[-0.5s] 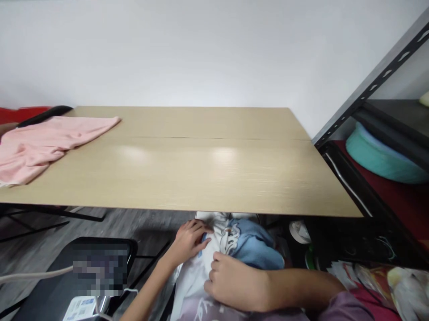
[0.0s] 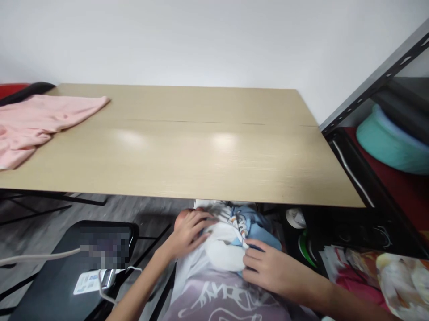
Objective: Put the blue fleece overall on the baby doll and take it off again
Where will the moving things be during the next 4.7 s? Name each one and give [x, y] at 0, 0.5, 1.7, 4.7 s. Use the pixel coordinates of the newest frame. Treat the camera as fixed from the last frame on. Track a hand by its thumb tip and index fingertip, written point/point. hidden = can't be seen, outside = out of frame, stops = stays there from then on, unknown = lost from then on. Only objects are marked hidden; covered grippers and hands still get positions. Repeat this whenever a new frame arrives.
baby doll in white outfit: [221, 239] [220, 236] [220, 237] [226, 168]
blue fleece overall: [253, 230] [254, 235] [249, 232] [246, 212]
left hand: [210, 237]/[216, 225] [208, 260]/[219, 244] [182, 225]/[181, 221] unknown
right hand: [244, 272]/[249, 276] [261, 264]/[257, 270] [264, 227]/[266, 232] [241, 154]/[243, 149]

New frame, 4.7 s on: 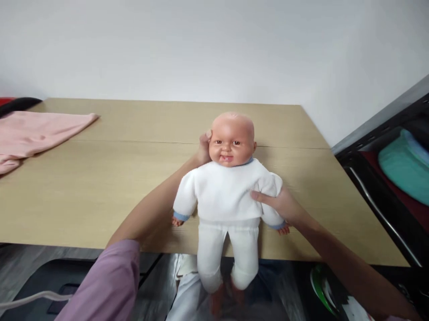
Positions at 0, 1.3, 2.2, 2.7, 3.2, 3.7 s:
baby doll in white outfit: [229, 210] [228, 168] [228, 167] [228, 165] [227, 163] [226, 161]
right hand: [247, 194]/[248, 182] [257, 176]/[260, 168] [257, 175]/[257, 170] [254, 173]/[257, 169] [254, 174]/[257, 164] [254, 174]/[263, 155]

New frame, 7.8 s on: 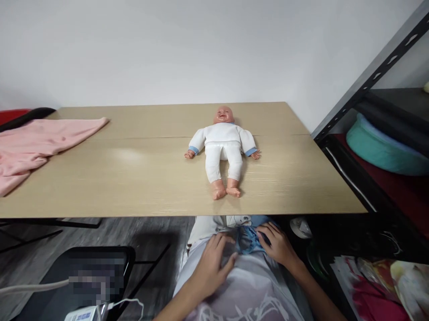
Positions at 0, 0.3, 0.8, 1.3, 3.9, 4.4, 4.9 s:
blue fleece overall: [249, 237] [251, 235] [262, 249] [229, 177] [227, 131] [229, 137] [223, 138]
left hand: [234, 253]/[235, 247] [242, 237]/[237, 226] [244, 238]/[246, 240] [208, 133]/[202, 129] [217, 116]/[213, 123] [217, 124]/[221, 126] unknown
right hand: [259, 234]/[252, 231] [261, 224]/[259, 216] [256, 248]/[252, 235] [264, 179]/[272, 167] [233, 132]/[225, 117] [232, 145]/[215, 129] [226, 141]/[214, 129]

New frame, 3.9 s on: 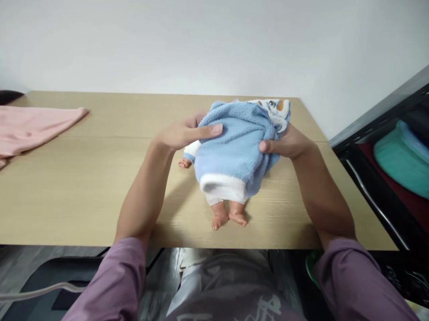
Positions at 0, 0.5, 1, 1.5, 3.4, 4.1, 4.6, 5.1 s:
blue fleece overall: [236, 147] [239, 156] [233, 162] [238, 193] [230, 206] [229, 204] [228, 189] [226, 185]
left hand: [225, 130]/[218, 132] [224, 142]/[227, 136] unknown
right hand: [247, 154]/[234, 125] [246, 174]/[220, 141] [238, 173]/[219, 143] [246, 200]/[226, 184] unknown

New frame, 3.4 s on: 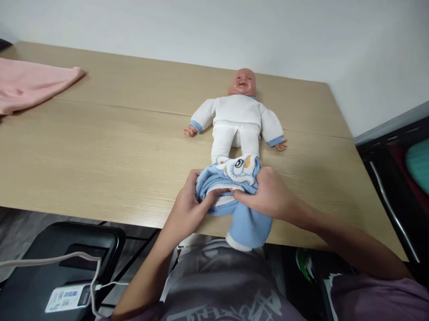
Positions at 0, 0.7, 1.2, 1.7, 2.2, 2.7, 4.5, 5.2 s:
blue fleece overall: [238, 196] [234, 193] [236, 177] [235, 173] [240, 175] [243, 181] [251, 176] [248, 174]
left hand: [219, 185]/[212, 179] [215, 191]/[216, 178] [213, 175]/[215, 171] [215, 160]/[217, 159] [233, 152]/[230, 142] [253, 174]/[248, 161] [242, 189]/[246, 178] [243, 188]/[246, 175]

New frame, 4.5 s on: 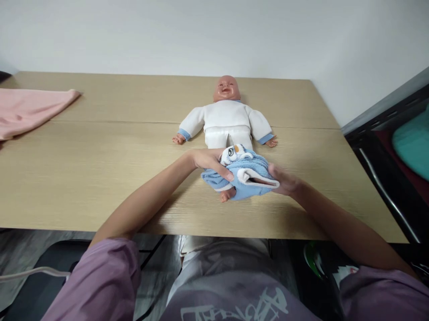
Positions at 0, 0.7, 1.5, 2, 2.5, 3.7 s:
blue fleece overall: [241, 173] [239, 171] [250, 183] [249, 189] [246, 185] [241, 172]
left hand: [232, 186]/[238, 176] [233, 185]/[237, 173] [247, 179]/[246, 161] [241, 191]/[245, 166] unknown
right hand: [264, 170]/[247, 174] [247, 170]/[244, 161] [254, 188]/[257, 187] [258, 195]/[260, 197] [262, 186]/[260, 182] [261, 181]/[259, 167]

